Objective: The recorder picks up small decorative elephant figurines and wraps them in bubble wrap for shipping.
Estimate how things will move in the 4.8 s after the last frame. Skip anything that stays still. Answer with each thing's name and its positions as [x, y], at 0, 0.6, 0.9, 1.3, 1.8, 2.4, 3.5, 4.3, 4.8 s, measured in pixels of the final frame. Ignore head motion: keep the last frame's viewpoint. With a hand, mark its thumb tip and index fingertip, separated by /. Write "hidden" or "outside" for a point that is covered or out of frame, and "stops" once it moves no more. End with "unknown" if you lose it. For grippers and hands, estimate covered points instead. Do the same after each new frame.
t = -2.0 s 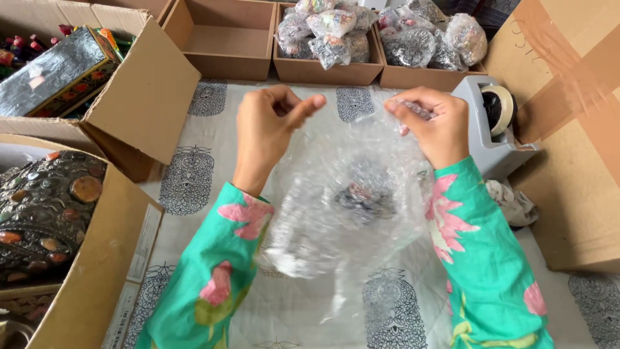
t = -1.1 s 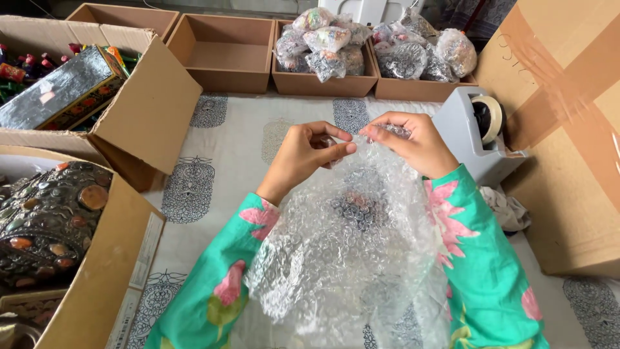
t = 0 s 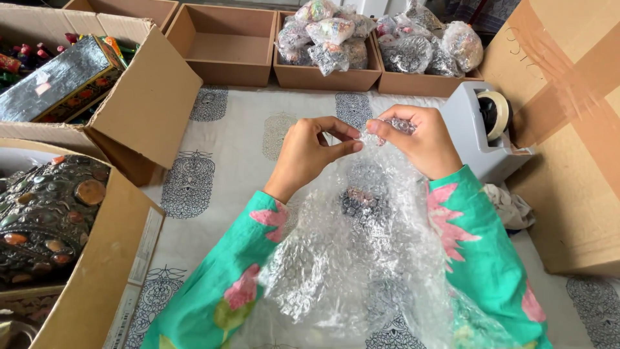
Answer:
clear bubble wrap sheet: [358, 238] [359, 238] [362, 239] [362, 235] [364, 228] [362, 225] [357, 230] [406, 214] [384, 232]
left hand: [361, 147]/[353, 137] [356, 142]/[357, 138] [353, 143]/[355, 140] [362, 134]/[342, 123] [357, 142]/[350, 139] [352, 143]/[347, 142] [348, 136]/[343, 151] [298, 119]/[300, 115] [297, 114]/[300, 132]
right hand: [372, 127]/[375, 131] [383, 128]/[372, 128] [386, 144]/[375, 123] [381, 139]/[387, 117] [372, 138]/[385, 114] [356, 143]/[372, 118] [369, 141]/[387, 121] [418, 124]/[421, 114] [399, 132]/[400, 122]

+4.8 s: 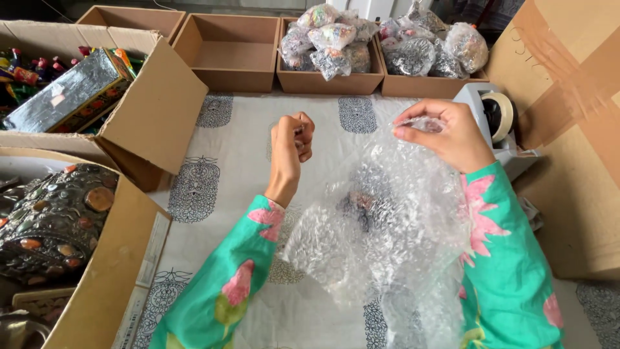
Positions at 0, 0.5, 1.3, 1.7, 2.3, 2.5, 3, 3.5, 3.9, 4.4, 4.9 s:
clear bubble wrap sheet: [387, 233] [381, 234] [367, 249] [369, 245] [360, 232] [379, 236] [389, 222] [380, 211] [371, 215] [363, 222] [369, 216]
left hand: [298, 119]/[301, 137] [336, 122]/[348, 126] [356, 146]/[353, 157] [352, 143]/[350, 158] [318, 139]/[320, 146] [349, 119]/[354, 135] [375, 153]/[371, 138] [375, 148]/[373, 139] [353, 130]/[353, 129] [359, 147]/[348, 139] [359, 142]/[357, 136]
right hand: [399, 134]/[400, 124] [388, 143]/[389, 135] [370, 163]/[372, 147] [368, 151]/[367, 145] [374, 153]/[370, 144] [396, 140]/[398, 128] [408, 125]/[417, 105] [411, 113]/[443, 97] [389, 125]/[409, 106] [379, 138]/[378, 131] [377, 135]/[376, 138]

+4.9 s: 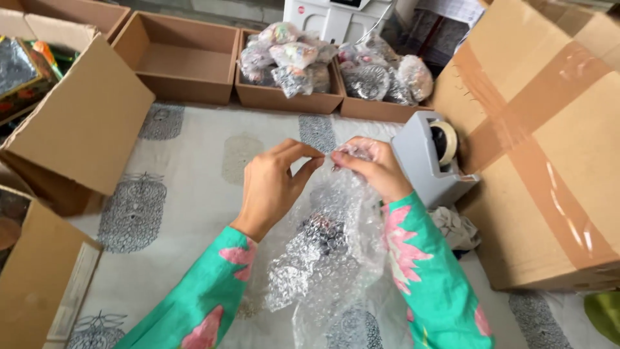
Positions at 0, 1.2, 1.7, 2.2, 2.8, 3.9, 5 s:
clear bubble wrap sheet: [329, 238] [337, 253] [355, 250] [348, 255] [348, 260] [397, 234] [326, 268]
small scrap of clear tape: hidden hidden hidden hidden [295, 158] [264, 118] [301, 164]
left hand: [322, 162]/[319, 157] [325, 165]/[322, 158] [327, 156]/[323, 153] [309, 145]/[311, 152] [283, 134]/[292, 137] [255, 114]/[271, 116] [295, 169]/[284, 141]
right hand: [338, 156]/[337, 158] [335, 160]/[331, 159] [360, 141]/[354, 143] [350, 145]/[345, 146] [294, 183]/[299, 164] [380, 155]/[384, 140] [313, 171]/[315, 165]

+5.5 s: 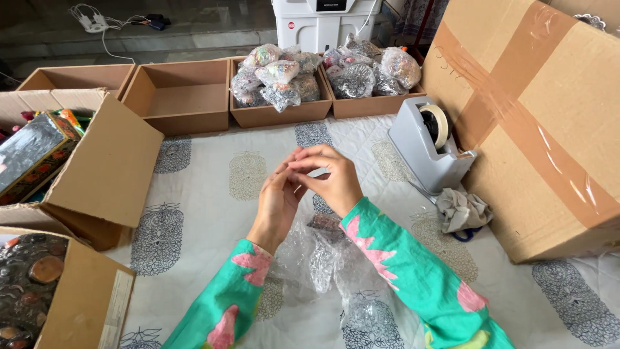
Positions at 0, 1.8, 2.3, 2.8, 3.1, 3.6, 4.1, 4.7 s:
clear bubble wrap sheet: [329, 264] hidden hidden [348, 269] [381, 210] [321, 182] [337, 197] [327, 198]
right hand: [295, 179]/[293, 163] outside outside outside [382, 224]/[396, 172] [377, 140]/[366, 130] [347, 167]/[341, 133] [330, 192]/[330, 147]

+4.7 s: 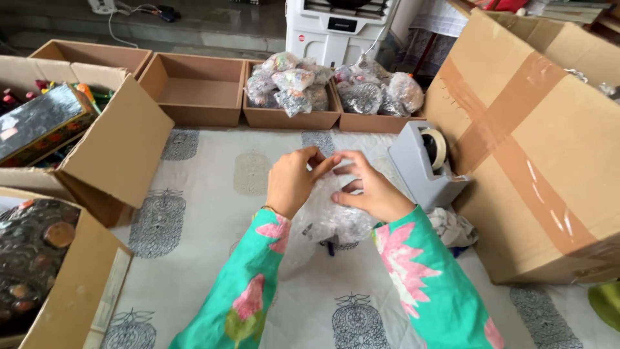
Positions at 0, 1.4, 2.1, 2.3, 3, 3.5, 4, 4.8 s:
clear bubble wrap sheet: [334, 206] [362, 201] [351, 223] [352, 220] [335, 248] [327, 261] [339, 267] [343, 265]
left hand: [338, 159]/[321, 167] [331, 189]/[337, 176] [332, 142]/[323, 135] [302, 121]/[295, 120] [323, 153]/[313, 143] [320, 147]/[316, 143] [321, 154]/[319, 144] [305, 156]/[298, 140]
right hand: [334, 202]/[337, 160] [391, 155]/[383, 144] [377, 154]/[370, 145] [408, 140]/[399, 140] [340, 169]/[352, 137] [369, 153]/[365, 142] [349, 170]/[354, 148] [363, 172]/[374, 148]

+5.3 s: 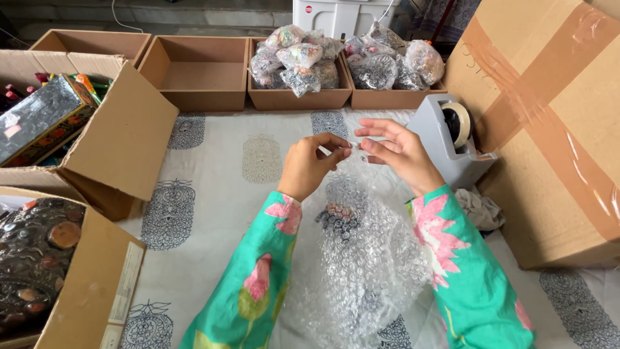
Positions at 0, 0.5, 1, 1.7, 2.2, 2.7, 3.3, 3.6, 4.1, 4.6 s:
clear bubble wrap sheet: [356, 257] [354, 269] [350, 265] [356, 265] [361, 262] [368, 265] [376, 270] [381, 272] [384, 252] [390, 253]
left hand: [349, 152]/[346, 148] [355, 159]/[352, 156] [349, 151]/[350, 157] [353, 145]/[347, 150] [348, 142]/[343, 148] [351, 143]/[347, 147] [354, 148]/[351, 150] [353, 150]/[351, 156] [341, 141]/[339, 147] [346, 150]/[344, 152]
right hand: [366, 149]/[362, 127] [366, 149]/[370, 136] [367, 149]/[387, 142] [380, 135]/[377, 123] [358, 152]/[356, 145] [358, 148]/[356, 143] [357, 148]/[362, 146] [357, 148]/[363, 146] [402, 134]/[402, 130] [387, 137]/[381, 136]

